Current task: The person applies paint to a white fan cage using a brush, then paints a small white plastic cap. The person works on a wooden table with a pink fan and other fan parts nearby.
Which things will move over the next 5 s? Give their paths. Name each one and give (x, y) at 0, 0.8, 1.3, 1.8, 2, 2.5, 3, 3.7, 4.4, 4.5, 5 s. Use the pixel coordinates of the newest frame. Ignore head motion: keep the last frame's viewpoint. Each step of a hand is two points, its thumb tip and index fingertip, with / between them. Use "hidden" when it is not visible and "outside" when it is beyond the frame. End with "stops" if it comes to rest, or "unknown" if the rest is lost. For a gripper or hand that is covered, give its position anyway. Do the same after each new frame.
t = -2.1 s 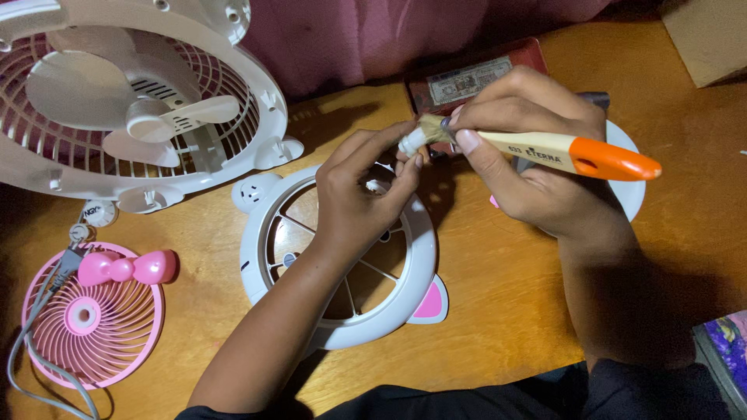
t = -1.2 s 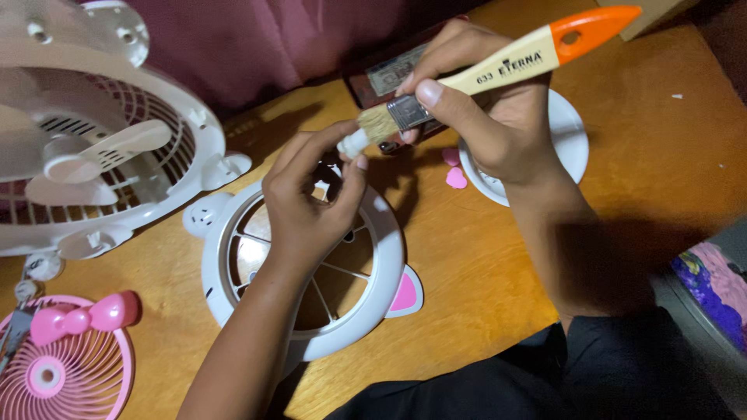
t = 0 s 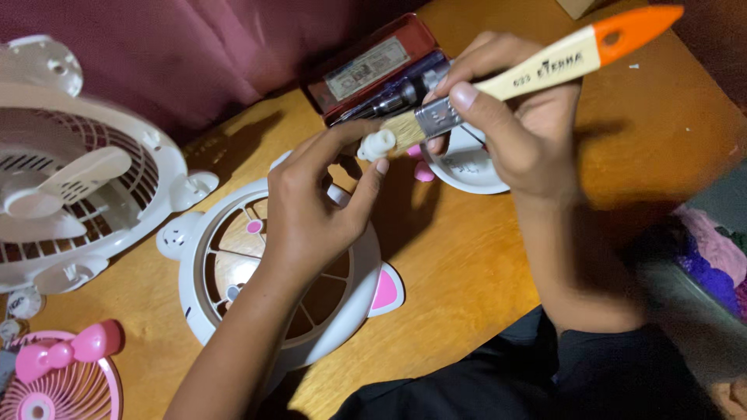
orange-tipped wooden paintbrush: (525, 78) (519, 120) (519, 123) (516, 121) (516, 120) (513, 121) (506, 119) (500, 128) (488, 138) (494, 126) (492, 127)
small white plastic cap: (377, 145) (389, 157) (388, 158) (387, 160) (385, 159) (381, 160) (379, 158) (370, 155) stops
left hand: (382, 163)/(376, 128) (393, 175)/(388, 139) (390, 175)/(385, 140) (389, 177)/(386, 140) (387, 176)/(384, 139) (383, 174)/(380, 137) (380, 174)/(379, 137) (378, 172)/(368, 138) stops
right hand: (456, 88)/(450, 94) (469, 118)/(462, 123) (470, 119)/(461, 125) (472, 121)/(463, 123) (467, 117)/(460, 125) (471, 119)/(460, 123) (459, 116)/(450, 123) (463, 125)/(453, 116) (444, 143)/(437, 126) (450, 136)/(442, 122) (463, 126)/(454, 129)

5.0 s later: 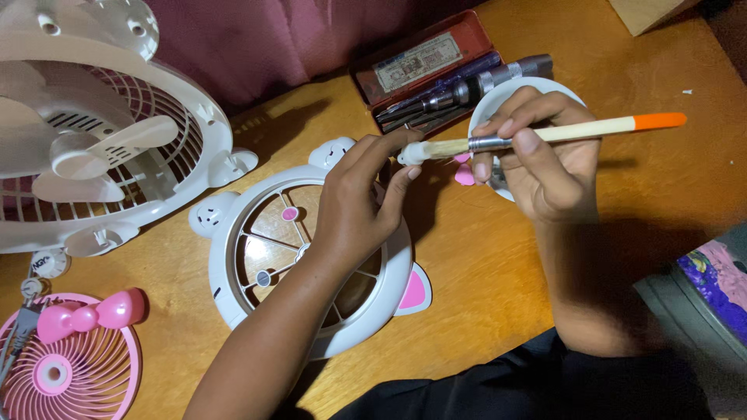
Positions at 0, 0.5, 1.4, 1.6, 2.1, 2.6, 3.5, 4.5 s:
orange-tipped wooden paintbrush: (549, 135) (546, 133) (555, 131) (545, 135) (535, 142) (537, 152) (534, 163) (534, 150)
left hand: (418, 169)/(418, 134) (416, 169)/(413, 134) (412, 169)/(409, 135) (411, 168)/(408, 135) (405, 168)/(404, 134) stops
right hand: (517, 131)/(508, 134) (505, 126)/(495, 133) (515, 125)/(499, 130) (513, 127)/(493, 135) (501, 129)/(484, 130) (509, 141)/(484, 142) (499, 152)/(479, 156) (504, 135)/(481, 142)

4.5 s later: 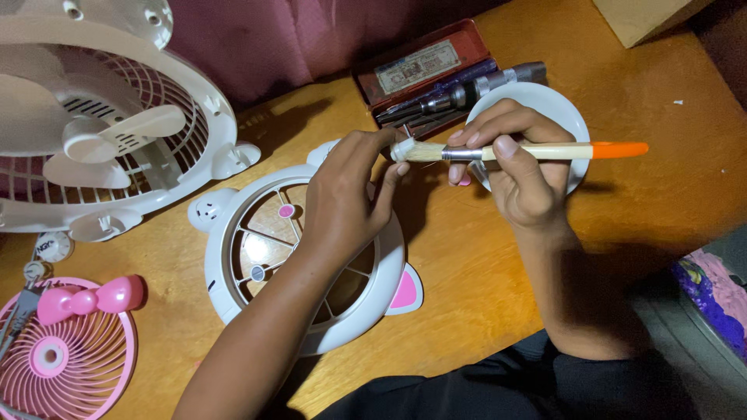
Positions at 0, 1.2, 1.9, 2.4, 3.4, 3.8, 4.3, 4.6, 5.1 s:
orange-tipped wooden paintbrush: (525, 152) (512, 164) (505, 171) (510, 159) (506, 173) (511, 173) (512, 164) (514, 159) (514, 155)
small white plastic cap: (402, 150) (397, 158) (400, 159) stops
left hand: (404, 165)/(397, 134) (413, 172)/(399, 136) (393, 173)/(401, 137) (407, 174)/(401, 140) (405, 175)/(401, 138) (411, 182)/(408, 146) (410, 183)/(408, 145) (412, 182)/(408, 147) (418, 180)/(408, 144)
right hand: (496, 136)/(474, 142) (476, 149)/(460, 151) (468, 158)/(450, 160) (475, 143)/(457, 150) (465, 155)/(447, 163) (475, 152)/(455, 158) (478, 146)/(456, 155) (491, 146)/(457, 155) (492, 143)/(449, 157)

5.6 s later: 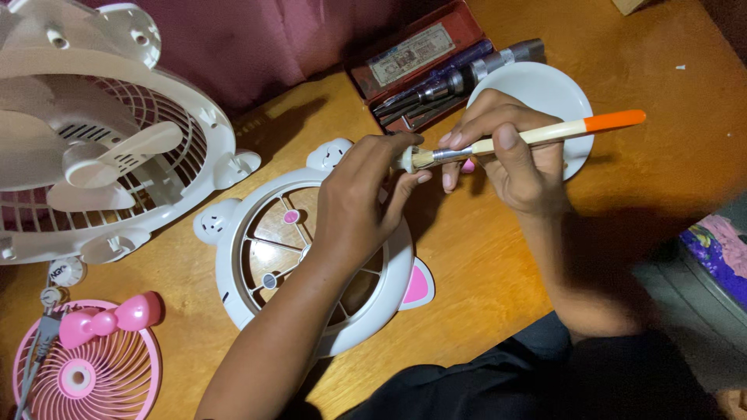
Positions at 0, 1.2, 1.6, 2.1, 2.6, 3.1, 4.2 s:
small white plastic cap: (407, 160) (406, 151) (406, 149) (403, 149) (402, 149) (400, 149) (395, 147)
left hand: (427, 174)/(415, 139) (418, 169)/(416, 128) (421, 167)/(413, 124) (421, 166)/(403, 133) (420, 165)/(401, 131) (416, 165)/(400, 130) (411, 163)/(396, 131)
right hand: (504, 128)/(460, 144) (495, 128)/(457, 138) (496, 132)/(459, 138) (512, 133)/(464, 137) (535, 130)/(475, 129) (549, 129)/(475, 130) (517, 127)/(469, 132)

